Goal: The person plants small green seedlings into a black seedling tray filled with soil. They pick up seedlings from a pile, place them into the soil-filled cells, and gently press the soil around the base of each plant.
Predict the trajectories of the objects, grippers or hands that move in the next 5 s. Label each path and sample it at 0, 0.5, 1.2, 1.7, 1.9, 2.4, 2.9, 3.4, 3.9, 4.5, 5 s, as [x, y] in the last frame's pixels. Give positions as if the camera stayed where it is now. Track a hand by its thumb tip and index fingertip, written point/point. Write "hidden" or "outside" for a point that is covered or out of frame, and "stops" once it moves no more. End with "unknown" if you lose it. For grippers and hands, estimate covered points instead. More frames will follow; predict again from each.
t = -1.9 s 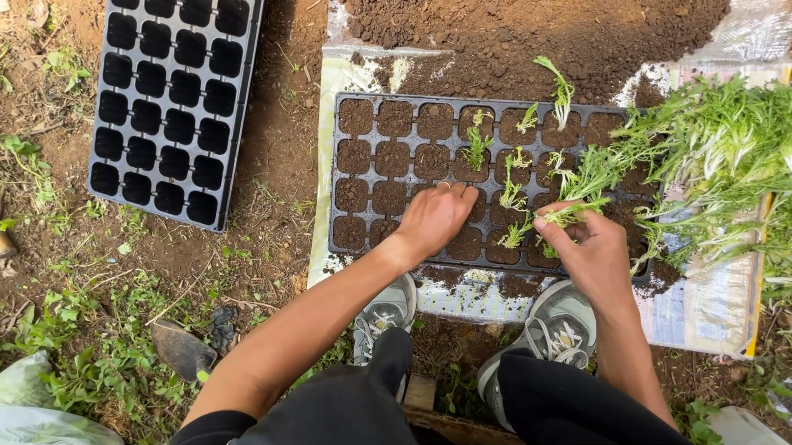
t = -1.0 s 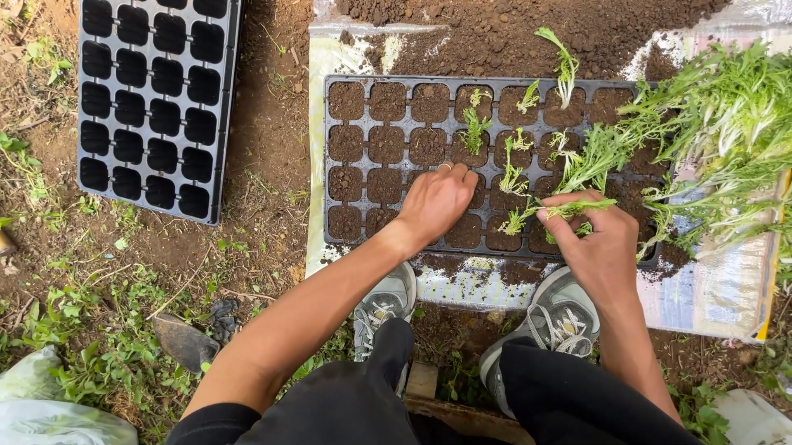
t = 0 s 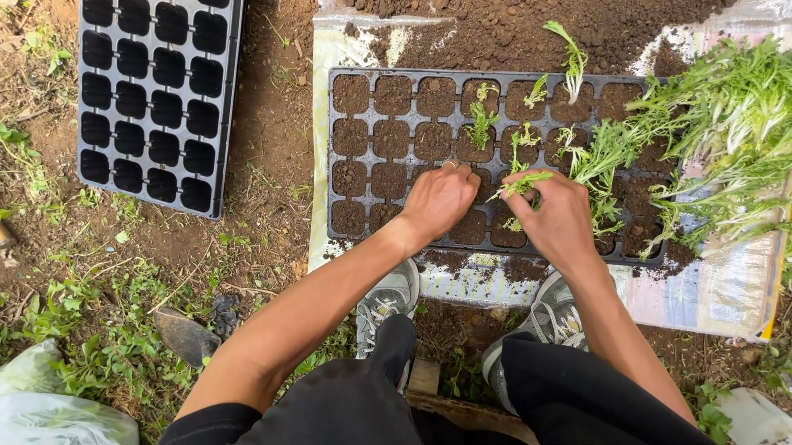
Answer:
small green seedling: [522, 184] [481, 176] [467, 180] [467, 179] [466, 178] [468, 188] [469, 184] [469, 187] [483, 193] stops
thin wooden stick: hidden hidden hidden hidden [442, 225] hidden hidden hidden [419, 231] [476, 249] [463, 252]
left hand: [461, 192]/[462, 197] [456, 196]/[455, 201] [454, 234]/[459, 234] [449, 236]/[454, 235] [437, 223]/[441, 223] [445, 216]/[449, 214] [445, 216]/[449, 215] [445, 217]/[445, 217] [413, 231]/[412, 231] [465, 246]/[462, 250] [454, 249]/[454, 252]
right hand: [513, 197]/[505, 184] [482, 186]/[477, 180] [478, 197]/[477, 181] [481, 193]/[480, 178] [480, 192]/[477, 170] [483, 191]/[486, 195] [481, 190]/[485, 190] [486, 194]/[484, 184] [779, 233]/[784, 221] [745, 202]/[769, 197] outside

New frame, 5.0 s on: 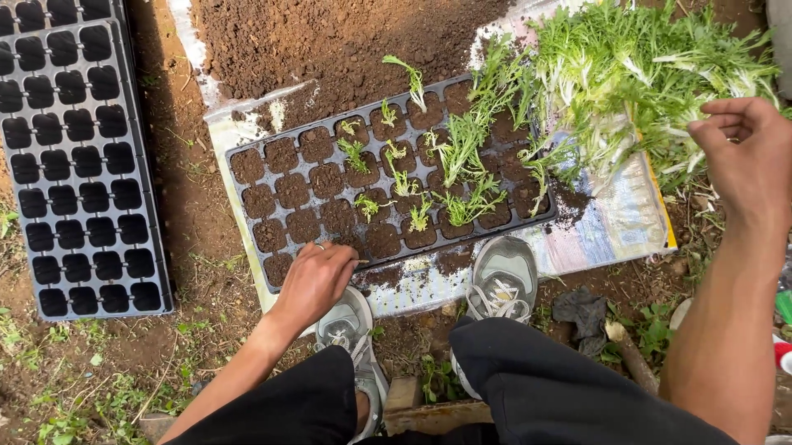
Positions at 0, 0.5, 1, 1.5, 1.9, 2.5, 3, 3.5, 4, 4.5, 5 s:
long-leaved green seedling: [662, 131] [663, 134] [656, 133] [646, 130] [636, 174] [655, 181] hidden hidden hidden hidden hidden
thin wooden stick: [361, 261] [363, 258] [357, 248] [366, 182] hidden hidden hidden hidden hidden hidden hidden
left hand: [352, 262]/[353, 264] [352, 263]/[353, 266] [331, 264]/[356, 257] [366, 211]/[376, 201] [631, 199]/[615, 186] [653, 203]/[637, 192] [624, 209]/[604, 214] [622, 224]/[609, 228] [586, 171]/[566, 185] [570, 187]/[572, 198] [613, 178]/[563, 217]
right hand: [688, 129]/[701, 114] [700, 144]/[702, 133] [694, 143]/[701, 138] [692, 165]/[701, 152] [630, 205]/[639, 187] [644, 199]/[662, 186] [631, 207]/[629, 207] [762, 212]/[755, 219] [673, 190]/[701, 176] [574, 188]/[574, 176] [572, 195]/[578, 203]

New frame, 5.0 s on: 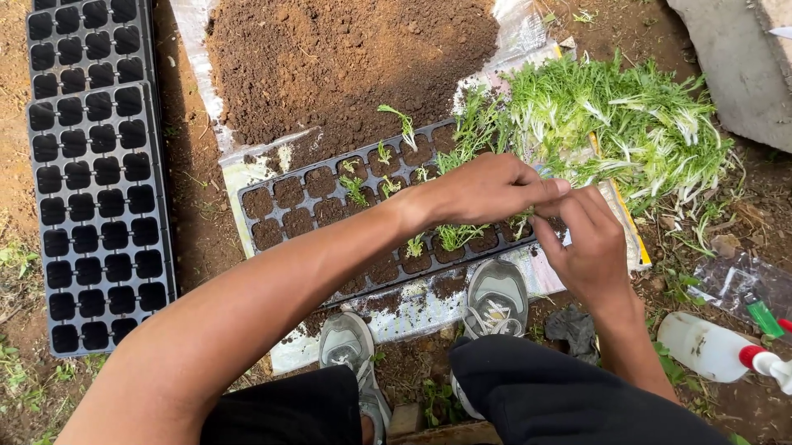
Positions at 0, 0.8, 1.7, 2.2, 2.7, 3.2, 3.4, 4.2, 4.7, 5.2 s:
long-leaved green seedling: hidden [556, 206] [447, 216] [403, 244] [397, 250] [400, 248] [395, 250] [371, 268] stops
left hand: [559, 189]/[528, 225] [321, 270]/[330, 261] [366, 277]/[369, 278] [364, 280]/[369, 280] [365, 276]/[369, 277] [367, 274]/[372, 275] [366, 276]/[374, 276] [339, 285]/[343, 291] [351, 301]/[355, 300] [359, 302]/[362, 300]
right hand: [537, 209]/[542, 215] [522, 225]/[532, 212] [436, 240]/[437, 234] [396, 263]/[400, 262] [392, 268]/[391, 261] [398, 264]/[395, 252] [391, 264]/[390, 259] [383, 274]/[379, 273] stops

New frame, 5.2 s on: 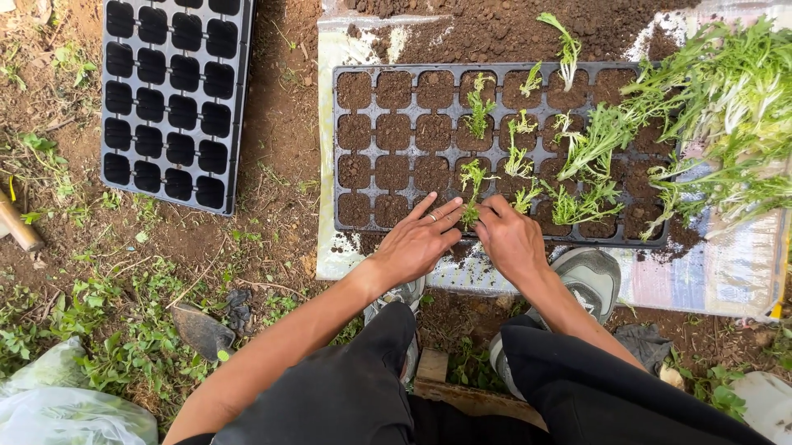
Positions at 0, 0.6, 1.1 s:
left hand: [449, 246]/[451, 244] [440, 257]/[447, 258] [446, 271]/[444, 272]

